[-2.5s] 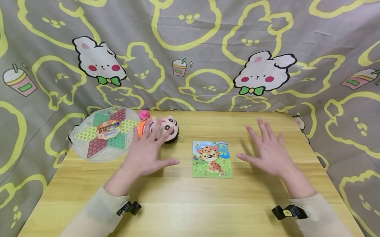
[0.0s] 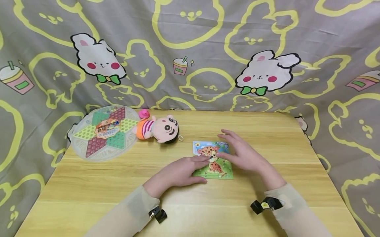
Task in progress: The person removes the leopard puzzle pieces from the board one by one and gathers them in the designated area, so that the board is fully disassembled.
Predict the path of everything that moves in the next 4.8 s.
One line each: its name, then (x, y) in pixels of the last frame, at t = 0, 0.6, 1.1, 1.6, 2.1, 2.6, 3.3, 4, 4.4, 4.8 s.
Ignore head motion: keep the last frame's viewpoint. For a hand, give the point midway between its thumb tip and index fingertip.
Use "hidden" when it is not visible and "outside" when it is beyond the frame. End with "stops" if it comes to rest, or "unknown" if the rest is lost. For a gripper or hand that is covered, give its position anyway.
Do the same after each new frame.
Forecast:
right hand: (218, 145) (214, 145) (207, 148) (201, 148) (198, 149) (199, 149) stops

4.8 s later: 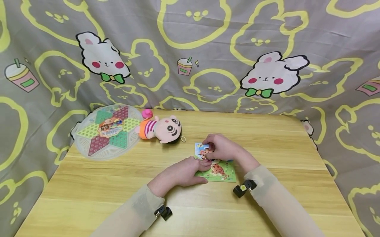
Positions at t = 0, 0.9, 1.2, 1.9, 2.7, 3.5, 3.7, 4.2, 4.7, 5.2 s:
blue puzzle piece with leopard ear: (205, 149) (213, 148) (222, 148) (239, 145) (240, 144) (239, 144) (239, 144) hidden hidden hidden
right hand: (205, 151) (215, 148) (224, 149) (241, 147) (241, 145) (236, 143) (230, 146) (216, 150) (212, 151) (213, 152)

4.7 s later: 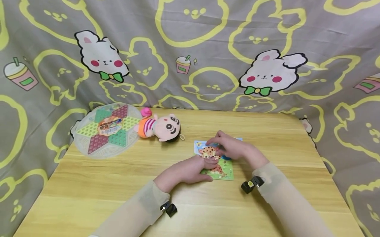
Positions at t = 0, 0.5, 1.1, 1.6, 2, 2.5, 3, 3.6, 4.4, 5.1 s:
puzzle piece with orange spotted leopard forehead: (213, 149) (211, 148) (213, 148) (213, 148) (214, 148) (214, 148) (215, 148) (223, 142) (242, 141) (254, 143)
right hand: (211, 150) (211, 150) (212, 150) (213, 150) (213, 149) (213, 149) (214, 148) (224, 144) (244, 141) (258, 143)

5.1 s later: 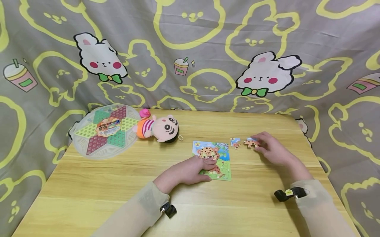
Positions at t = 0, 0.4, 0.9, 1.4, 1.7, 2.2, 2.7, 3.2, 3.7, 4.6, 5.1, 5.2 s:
left hand: (215, 174) (215, 174) (215, 174) (217, 174) (223, 174) stops
right hand: (255, 143) (255, 143) (254, 143) (235, 145) (226, 147) (219, 150) stops

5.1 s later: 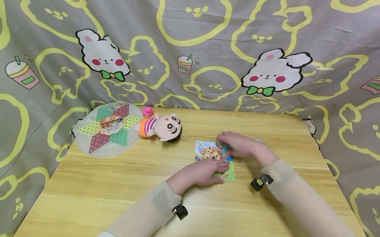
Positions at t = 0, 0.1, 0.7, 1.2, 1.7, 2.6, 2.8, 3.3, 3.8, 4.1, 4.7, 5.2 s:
blue and green puzzle piece: (224, 149) (225, 149) (225, 150) (224, 149) (227, 148) (258, 147) (265, 146) (273, 145) stops
right hand: (222, 153) (222, 152) (223, 152) (225, 150) (227, 148) (260, 146) (267, 146) (276, 144) (277, 145) (276, 144) (259, 143) (249, 147)

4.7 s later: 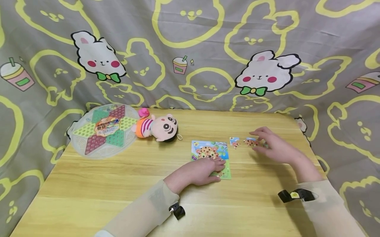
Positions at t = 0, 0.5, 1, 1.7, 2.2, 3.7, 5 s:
left hand: (225, 175) (222, 176) (208, 174) (206, 181) (205, 184) stops
right hand: (252, 141) (243, 145) (231, 149) (215, 154) (202, 157) (202, 156) (204, 154)

